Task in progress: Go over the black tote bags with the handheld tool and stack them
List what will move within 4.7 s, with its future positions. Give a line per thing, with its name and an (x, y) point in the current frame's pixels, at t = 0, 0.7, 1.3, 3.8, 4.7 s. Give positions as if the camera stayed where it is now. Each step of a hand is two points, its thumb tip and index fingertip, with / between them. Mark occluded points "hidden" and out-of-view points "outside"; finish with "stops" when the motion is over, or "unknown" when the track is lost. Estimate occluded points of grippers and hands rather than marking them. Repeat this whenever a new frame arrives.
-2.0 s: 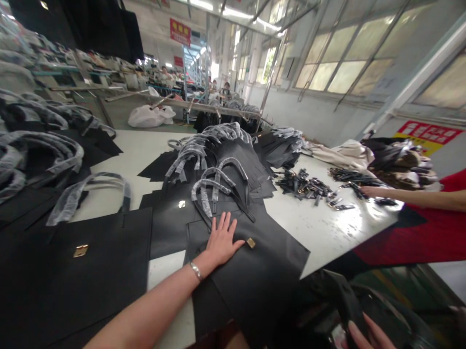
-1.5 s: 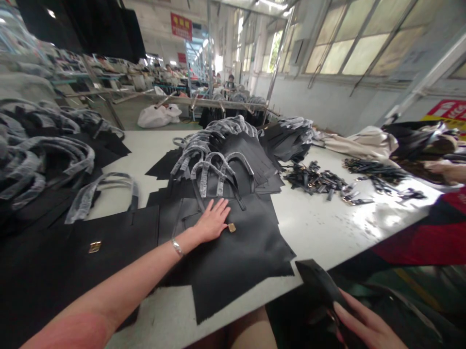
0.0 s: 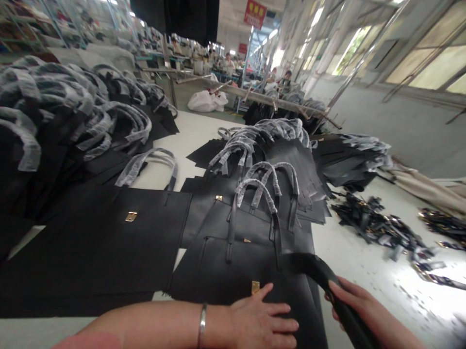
black handheld nozzle tool: (333, 293) (312, 262) (323, 274) hidden (232, 332)
black tote bag with gold clasp: (246, 302) (245, 298) (243, 303) outside outside
left hand: outside/(297, 345) (274, 335)/(289, 337) outside/(293, 343) (207, 283)/(209, 274) outside/(206, 335)
right hand: (323, 274)/(325, 287) (298, 244)/(300, 251) (320, 269)/(318, 273) unknown

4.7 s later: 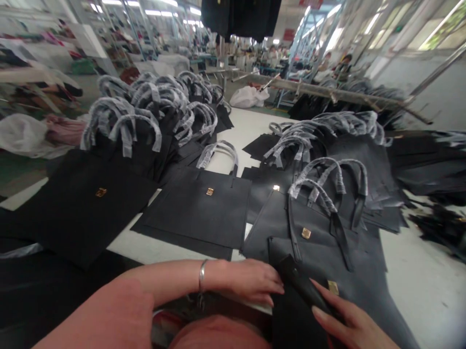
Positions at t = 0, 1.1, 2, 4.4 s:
black handheld nozzle tool: (306, 296) (294, 260) (330, 279) (393, 346)
black tote bag with gold clasp: (335, 320) (304, 297) (316, 312) (288, 302)
left hand: (275, 299)/(281, 290) (274, 305)/(279, 298) (276, 306)/(285, 293) (317, 305)/(320, 288)
right hand: (313, 304)/(307, 283) (286, 251)/(284, 245) (327, 266)/(323, 258) outside/(387, 329)

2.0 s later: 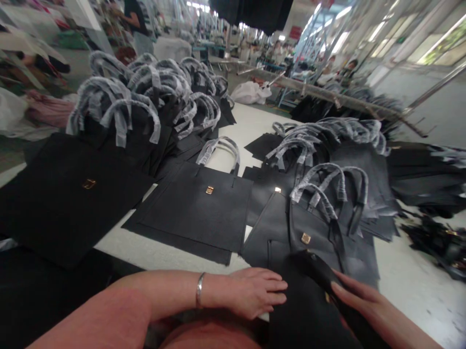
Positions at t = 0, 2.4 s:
black handheld nozzle tool: (331, 288) outside
black tote bag with gold clasp: (313, 318) (284, 306)
left hand: (276, 314)/(285, 300) (316, 313)/(319, 295)
right hand: (331, 275)/(324, 265) outside/(381, 337)

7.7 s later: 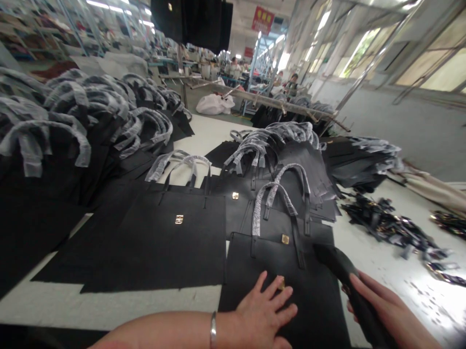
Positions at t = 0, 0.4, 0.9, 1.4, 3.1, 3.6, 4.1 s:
black handheld nozzle tool: (352, 286) (290, 289) (276, 279) (260, 267) hidden (307, 314) (295, 289)
black tote bag with gold clasp: (280, 305) (289, 311) (288, 296) (285, 293) (245, 315) (244, 305) (246, 300)
left hand: outside/(302, 308) (292, 340)/(291, 317) (282, 337)/(284, 312) (283, 334)/(284, 310) (286, 271)/(282, 265) (265, 301)/(266, 278) (263, 298)/(264, 276)
right hand: (342, 271)/(337, 271) (292, 288)/(287, 275) unknown

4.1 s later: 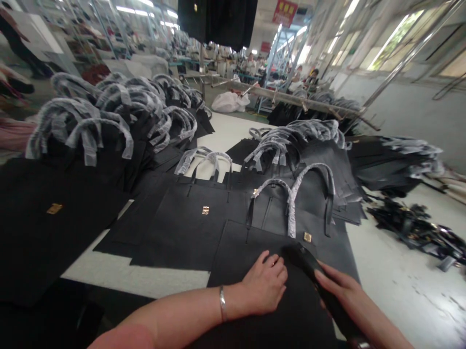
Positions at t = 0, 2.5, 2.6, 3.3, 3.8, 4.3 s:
black handheld nozzle tool: (320, 284) hidden outside outside outside hidden
black tote bag with gold clasp: (269, 289) (260, 280) (240, 253) (203, 224) stops
black tote bag with gold clasp: (326, 248) (326, 248) (326, 248) (315, 262) (309, 268) (308, 294)
left hand: (288, 289)/(287, 269) (254, 223)/(244, 217) (234, 203)/(223, 199) (306, 306)/(318, 291) (317, 343)/(329, 319) (313, 325)/(322, 293)

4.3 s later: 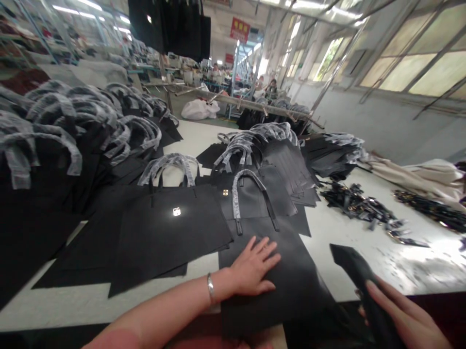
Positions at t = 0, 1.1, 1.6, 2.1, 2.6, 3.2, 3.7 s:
black handheld nozzle tool: hidden (336, 261) (342, 266) (343, 266) (309, 262) (287, 263) (273, 263)
black tote bag with gold clasp: (271, 271) (278, 278) (279, 279) (279, 281) (279, 283) (279, 280) (280, 277)
left hand: (277, 297)/(284, 268) (284, 323)/(292, 286) unknown

